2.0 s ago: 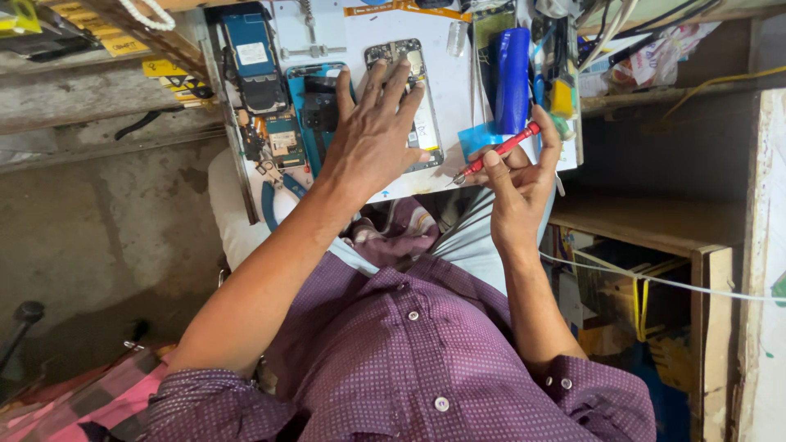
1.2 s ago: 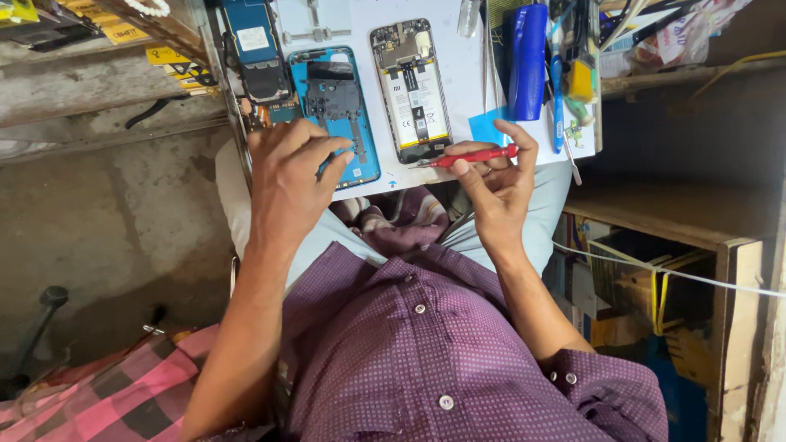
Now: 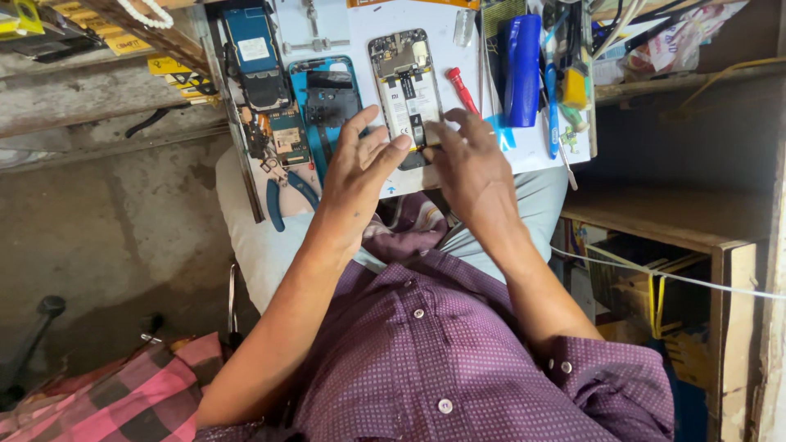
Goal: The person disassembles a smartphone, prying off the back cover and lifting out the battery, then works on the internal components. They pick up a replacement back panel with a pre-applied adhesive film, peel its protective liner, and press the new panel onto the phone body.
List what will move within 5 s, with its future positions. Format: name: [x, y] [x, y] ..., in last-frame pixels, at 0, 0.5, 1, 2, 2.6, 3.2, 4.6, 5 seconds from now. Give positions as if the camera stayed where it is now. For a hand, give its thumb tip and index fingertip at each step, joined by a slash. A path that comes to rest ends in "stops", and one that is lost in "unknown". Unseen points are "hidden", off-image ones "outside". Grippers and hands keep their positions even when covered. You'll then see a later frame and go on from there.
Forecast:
opened smartphone with Crown screen film: [407, 98] [407, 98] [415, 94] [437, 129] [422, 155] [421, 155] [408, 164] [406, 166]
left hand: [401, 143]/[375, 110] [395, 118]/[360, 101] [409, 110]/[396, 95] [434, 179]/[422, 143] [418, 142]/[418, 127] [416, 148]/[420, 127] [407, 147]/[401, 139] [402, 145]/[328, 72]
right hand: [437, 154]/[432, 123] [408, 181]/[418, 129] [416, 173]/[428, 131] [436, 157]/[451, 111] [419, 181]/[434, 136] [416, 180]/[430, 135] [409, 188]/[420, 141] [408, 191]/[418, 144]

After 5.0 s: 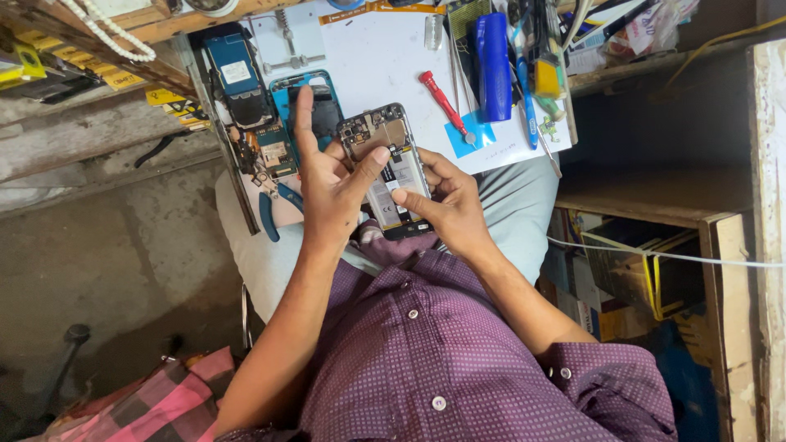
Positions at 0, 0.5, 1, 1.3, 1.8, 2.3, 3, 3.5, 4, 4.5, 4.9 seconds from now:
opened smartphone with Crown screen film: [387, 172] [382, 175] [382, 178] [380, 177] [382, 176] [381, 149] [369, 129] [418, 132] [403, 144] stops
left hand: [383, 152]/[306, 89] [380, 152]/[296, 91] [380, 151]/[303, 90] [379, 151]/[309, 88] [382, 148]/[320, 93] [385, 150]/[359, 113] [398, 186]/[422, 155] [425, 198]/[400, 115] [423, 193]/[383, 116] [420, 191]/[369, 120] [423, 189]/[372, 119]
right hand: [396, 196]/[402, 150] [394, 199]/[399, 153] [390, 201]/[396, 153] [389, 202]/[395, 152] [392, 198]/[397, 151] [412, 197]/[420, 139] [431, 172]/[446, 113] [434, 134]/[436, 98] [437, 152]/[424, 125] [433, 160]/[418, 136] [433, 160]/[420, 133]

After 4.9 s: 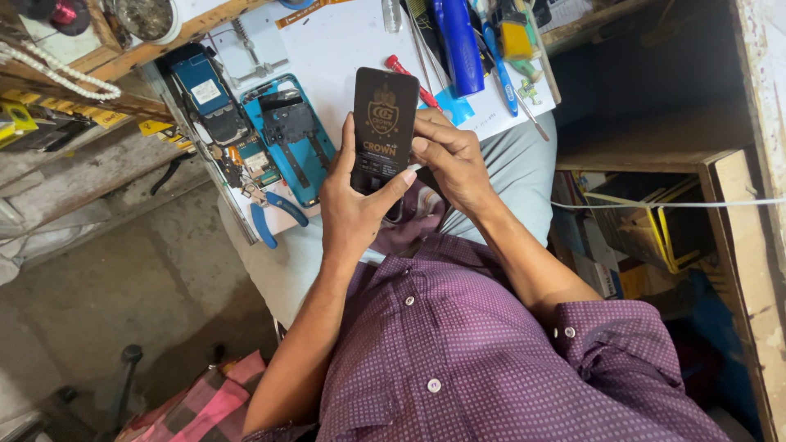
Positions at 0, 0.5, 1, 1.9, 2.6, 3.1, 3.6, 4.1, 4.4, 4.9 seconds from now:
opened smartphone with Crown screen film: [382, 138] [384, 137] [384, 138] [401, 129] stops
left hand: [411, 174]/[349, 112] [411, 175]/[349, 115] [413, 174]/[349, 113] [427, 172]/[358, 111] stops
right hand: [418, 143]/[401, 118] [417, 141]/[401, 116] [419, 142]/[403, 118] [435, 136]/[417, 114] stops

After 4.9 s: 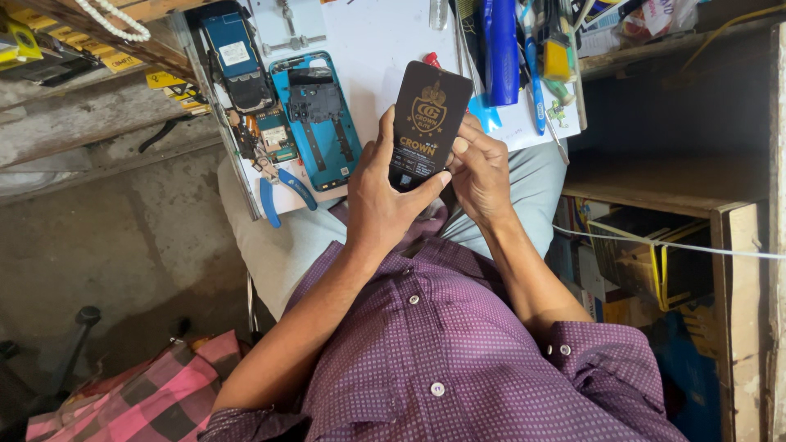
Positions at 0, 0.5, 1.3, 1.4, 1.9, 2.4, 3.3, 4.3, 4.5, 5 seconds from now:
opened smartphone with Crown screen film: [426, 129] [426, 130] [426, 129] [426, 129] [426, 128] [427, 127] [417, 120] [399, 115] stops
right hand: [458, 139]/[442, 118] [459, 142]/[441, 119] [458, 140]/[442, 117] [458, 139]/[442, 118] [458, 139]/[442, 118] [457, 139]/[441, 117] [439, 131]/[436, 98] [425, 106]/[414, 82] stops

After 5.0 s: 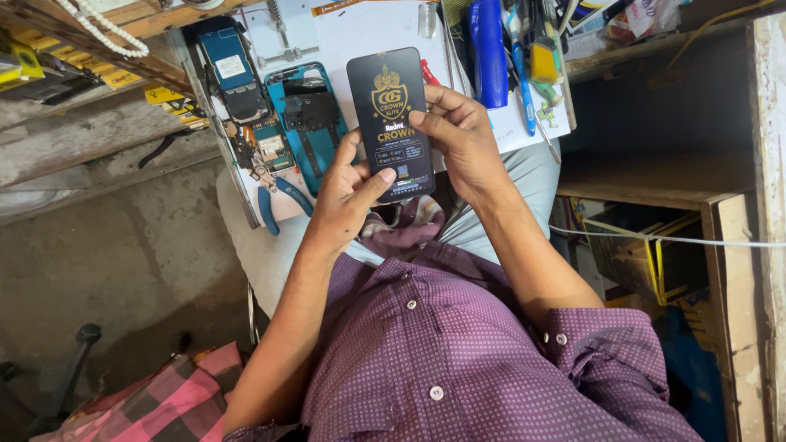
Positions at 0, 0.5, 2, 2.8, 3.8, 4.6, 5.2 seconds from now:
opened smartphone with Crown screen film: [392, 125] [384, 118] [364, 89] [346, 92] [378, 82] stops
left hand: [390, 171]/[377, 125] [385, 168]/[372, 120] [377, 140]/[352, 96] [362, 137]/[331, 87] [385, 128]/[354, 70] [381, 132]/[354, 85] [385, 132]/[359, 87]
right hand: [414, 116]/[405, 93] [426, 110]/[409, 87] [421, 158]/[412, 138] [435, 138]/[422, 124] [432, 147]/[420, 135] [445, 129]/[427, 116] [416, 160]/[421, 125]

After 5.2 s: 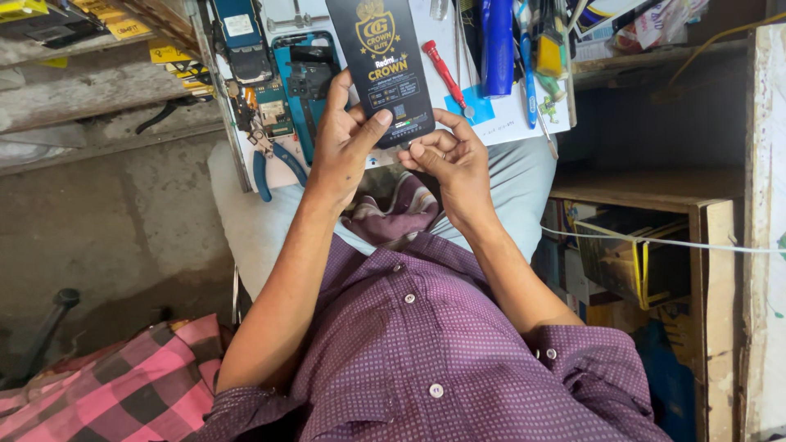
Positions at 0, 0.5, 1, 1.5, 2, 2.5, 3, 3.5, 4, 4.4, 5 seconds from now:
left hand: [390, 113]/[368, 67] [389, 116]/[367, 68] [390, 115]/[370, 70] [390, 115]/[371, 68] [392, 117]/[371, 68] [393, 118]/[373, 69] [388, 119]/[367, 71] [391, 118]/[372, 71] [392, 118]/[372, 68] [389, 120]/[369, 72] [376, 123]/[355, 74]
right hand: [417, 146]/[425, 112] [424, 138]/[431, 106] [429, 139]/[435, 102] [430, 141]/[435, 101] [427, 141]/[437, 101] [433, 141]/[439, 104] [440, 147]/[445, 114] [442, 146]/[446, 113] [444, 144]/[447, 114] [442, 144]/[446, 114] [449, 140]/[446, 115]

